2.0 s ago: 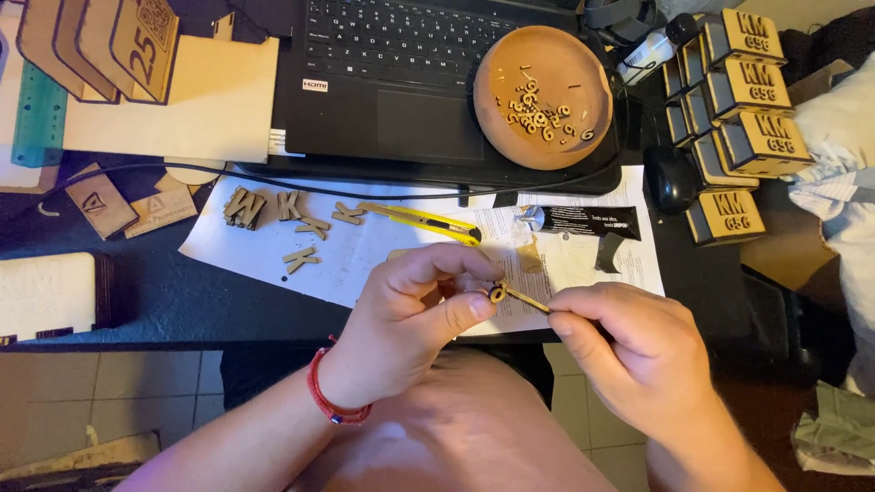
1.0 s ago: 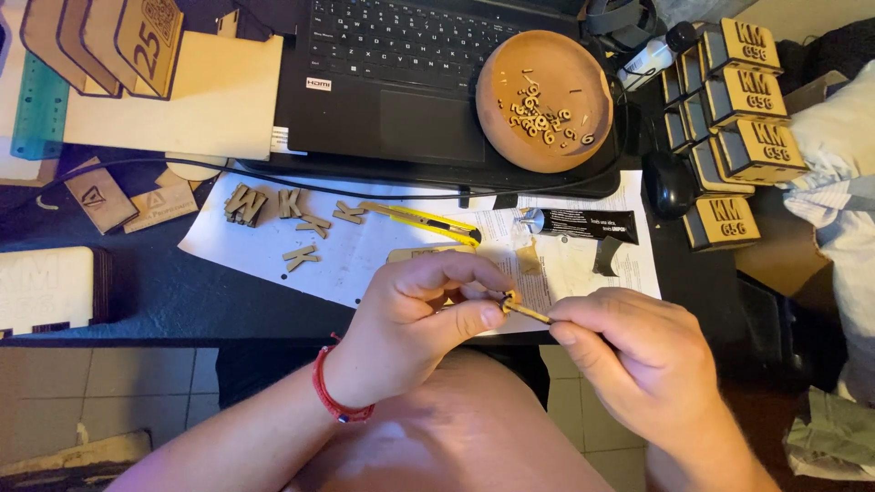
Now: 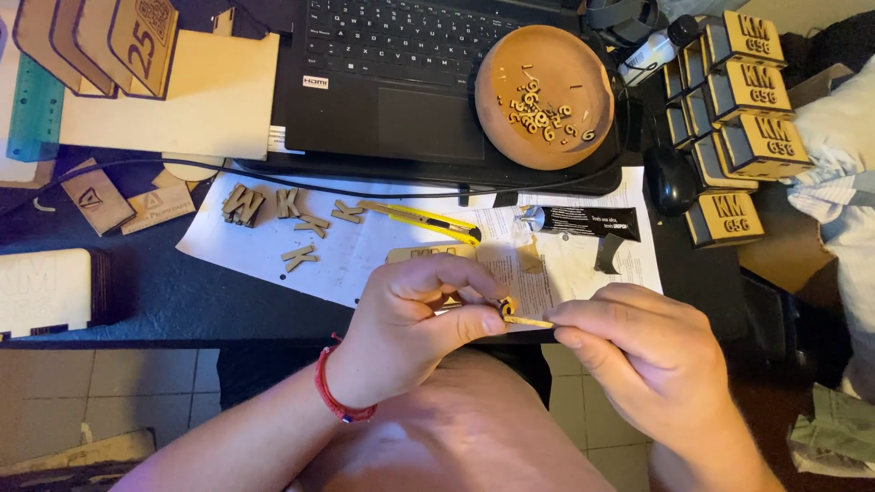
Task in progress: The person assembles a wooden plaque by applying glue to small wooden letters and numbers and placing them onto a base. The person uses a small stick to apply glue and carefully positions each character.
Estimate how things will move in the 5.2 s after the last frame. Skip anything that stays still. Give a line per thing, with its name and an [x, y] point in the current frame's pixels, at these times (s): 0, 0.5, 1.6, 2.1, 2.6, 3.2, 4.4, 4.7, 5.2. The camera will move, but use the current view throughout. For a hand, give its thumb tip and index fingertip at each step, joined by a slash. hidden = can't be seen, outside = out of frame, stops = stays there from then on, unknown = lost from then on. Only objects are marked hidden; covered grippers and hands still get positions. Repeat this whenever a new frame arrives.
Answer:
thin wooden glue stick: [533, 323] [539, 318] [547, 310] [551, 313] [557, 313] [559, 311] [510, 318] [494, 318] [479, 321]
left hand: [504, 321]/[499, 299] [499, 318]/[505, 290] [499, 316]/[514, 290] [500, 318]/[516, 291] [501, 319]/[519, 291] [504, 322]/[515, 290] [473, 286]/[468, 281] [463, 290]/[463, 284] [451, 285]/[468, 267]
right hand: [562, 331]/[552, 319] [568, 323]/[565, 312] [579, 318]/[573, 315] [587, 319]/[581, 316] [592, 320]/[583, 314] [593, 320]/[586, 313] [531, 312]/[513, 311] [514, 309]/[500, 310] [502, 314]/[490, 313]

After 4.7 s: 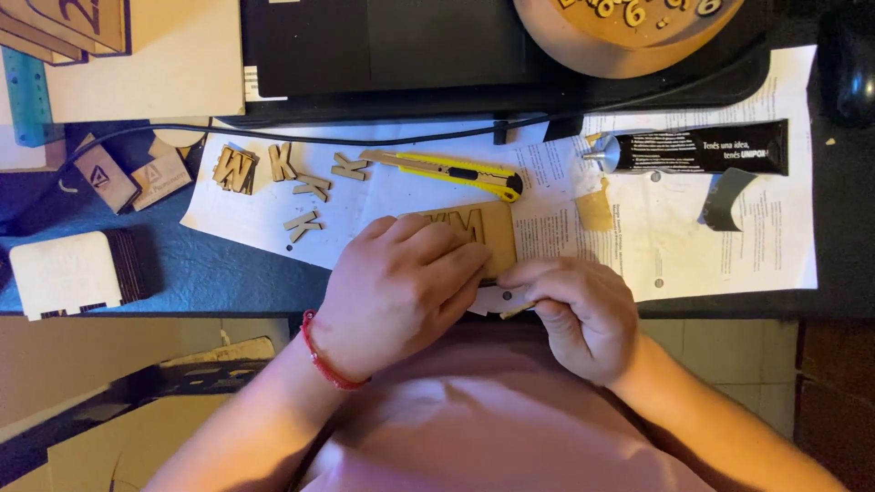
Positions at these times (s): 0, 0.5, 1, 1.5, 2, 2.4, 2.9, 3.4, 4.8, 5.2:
thin wooden glue stick: [518, 310] [500, 311] [492, 323] [497, 321] [489, 314] [494, 322] [498, 323] [493, 314] [518, 343] [510, 336]
left hand: [479, 272]/[479, 264] [462, 267]/[485, 242] [438, 282]/[461, 248] [441, 278]/[473, 247] [440, 262]/[480, 243] [435, 265]/[473, 241] [437, 275]/[473, 254] [441, 266]/[477, 250] [420, 276]/[457, 259] [430, 270]/[464, 252]
right hand: [543, 302]/[530, 297] [527, 308]/[519, 298] [515, 312]/[517, 304] [521, 308]/[523, 302] [513, 300]/[516, 297] [519, 300]/[523, 308] [521, 302]/[524, 306] [510, 299]/[524, 302] [535, 314]/[537, 320] [533, 306]/[534, 319]

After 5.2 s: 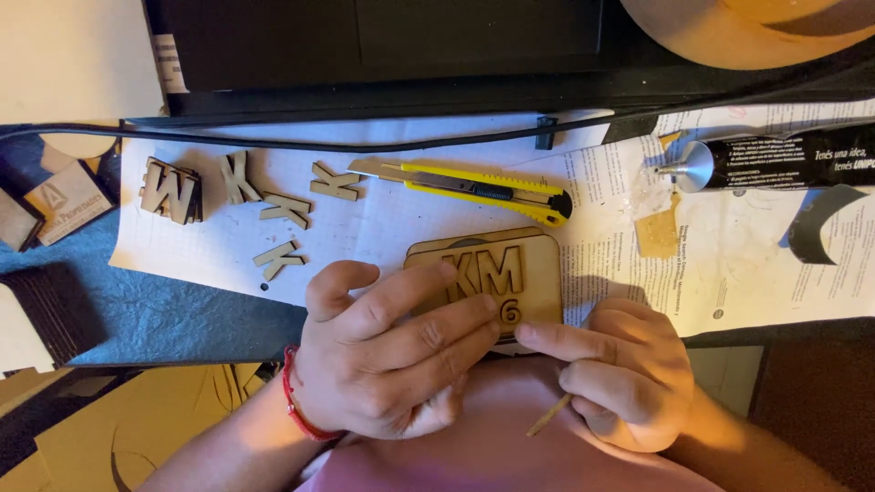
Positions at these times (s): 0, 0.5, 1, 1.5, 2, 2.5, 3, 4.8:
small wooden number 6: [510, 312] [509, 311] [507, 311] [506, 310] [505, 308] [505, 308] [505, 308] outside
thin wooden glue stick: [551, 414] [531, 401] [538, 401] [536, 399] [551, 409] [556, 412] [519, 426] outside
wooden KM 656 plaque: [485, 288] [485, 288] [485, 288] [485, 288] [485, 288] [485, 288] [485, 288] outside
left hand: [459, 367]/[499, 328] [457, 381]/[497, 338] [436, 346]/[440, 309] [450, 320]/[464, 313] [472, 336]/[481, 315] [464, 339]/[473, 317] [438, 337]/[427, 321] unknown
right hand: [583, 387]/[576, 383] [563, 393]/[565, 373] [568, 384]/[570, 374] [551, 380]/[564, 367] [572, 373]/[575, 376] [589, 403]/[572, 376] [543, 390]/[547, 384] outside

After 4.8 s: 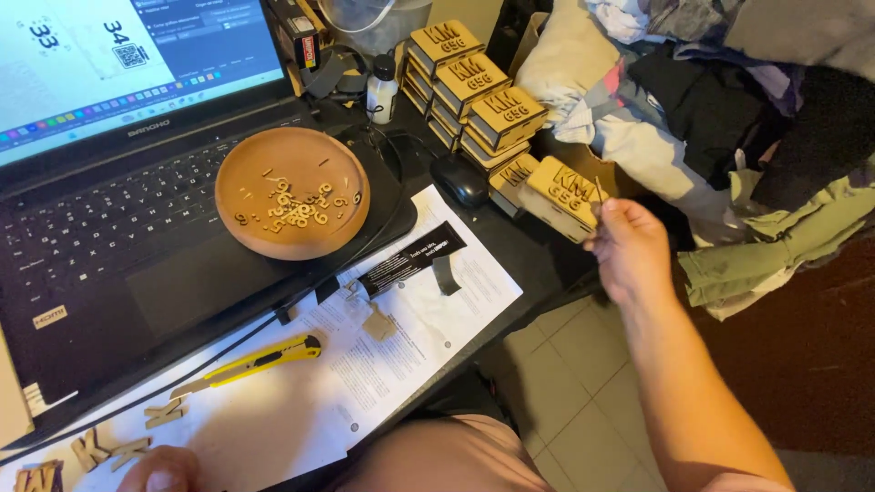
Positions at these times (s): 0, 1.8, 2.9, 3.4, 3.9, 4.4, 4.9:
small wooden number 6: [574, 204] hidden hidden hidden [519, 165] stops
thin wooden glue stick: [599, 193] [523, 215] [435, 376] [450, 361] [398, 322] [376, 308] [365, 308]
wooden KM 656 plaque: [563, 195] [536, 168] stops
wooden letter K: outside outside outside outside [198, 474] [245, 457] [236, 463]
right hand: [606, 201]/[600, 207] [520, 232]/[516, 238] [440, 366]/[440, 370] [458, 364]/[459, 366] [418, 324]/[419, 321] [388, 318]/[391, 309] [376, 324]/[376, 315]

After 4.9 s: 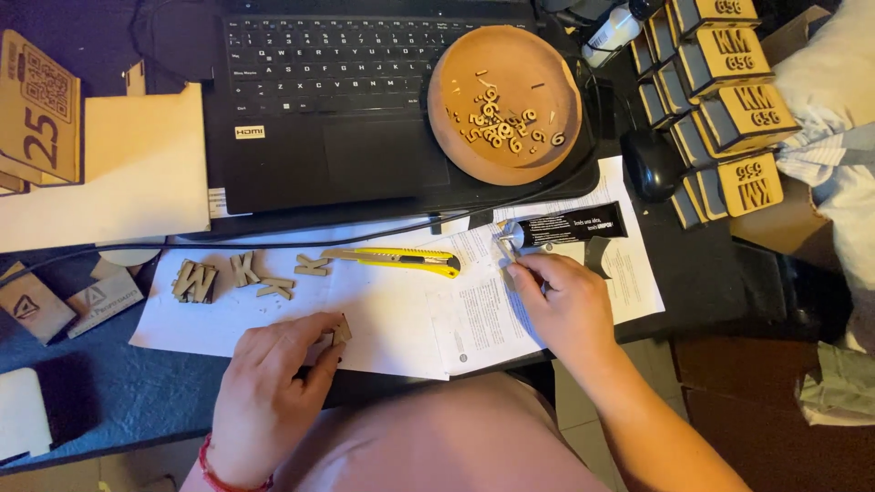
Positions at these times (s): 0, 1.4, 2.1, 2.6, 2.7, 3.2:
thin wooden glue stick: [510, 250] [495, 343] [448, 362] [453, 366] [453, 374] [455, 375]
wooden letter K: [339, 331] [391, 332] [422, 349] [424, 353] stops
left hand: [336, 350]/[335, 319] [373, 375]/[370, 336] [399, 403]/[400, 356] [407, 409]/[406, 367] stops
right hand: [516, 270]/[516, 261] [526, 349]/[519, 341] [477, 373]/[478, 357] [488, 376]/[487, 360] [488, 383]/[483, 364] [485, 381]/[487, 369]

